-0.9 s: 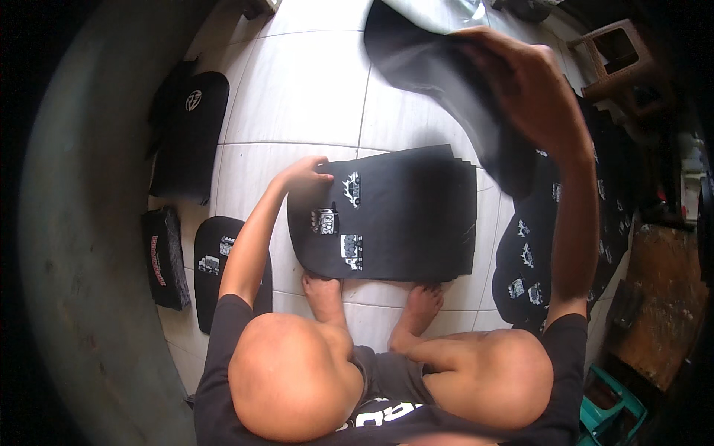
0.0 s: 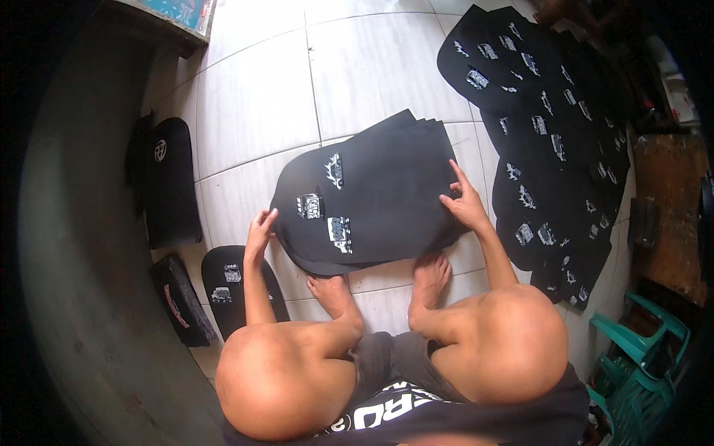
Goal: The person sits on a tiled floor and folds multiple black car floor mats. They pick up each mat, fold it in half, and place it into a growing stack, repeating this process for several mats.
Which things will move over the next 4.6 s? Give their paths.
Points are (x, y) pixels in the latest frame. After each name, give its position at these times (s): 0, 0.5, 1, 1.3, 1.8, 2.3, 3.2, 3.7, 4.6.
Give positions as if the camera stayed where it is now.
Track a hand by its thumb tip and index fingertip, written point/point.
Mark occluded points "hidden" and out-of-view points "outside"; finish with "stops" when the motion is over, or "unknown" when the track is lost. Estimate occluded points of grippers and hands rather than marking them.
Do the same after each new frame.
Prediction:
black mat with white prints: (502, 71) (502, 71) (463, 69) (364, 186) (366, 198) (369, 198) (371, 196) (367, 189) hidden
black mat with white prints: (542, 205) (542, 205) (542, 205) (542, 205) (542, 205) (542, 205) (542, 205) (542, 207) (398, 175)
left hand: (275, 209)/(273, 216) (286, 246)/(265, 220) (292, 234)/(292, 230) (292, 238)/(289, 233) (282, 235)/(287, 233) (294, 230)/(292, 229) (292, 229)/(290, 224) (302, 227)/(289, 213) (305, 206)/(297, 201)
right hand: (438, 197)/(451, 166) (455, 154)/(462, 142) (437, 118)/(434, 109) (316, 270)/(325, 239) (424, 226)/(439, 200) (436, 222)/(458, 201) (450, 205)/(467, 178) (495, 234)/(520, 214) (399, 184)/(425, 152)

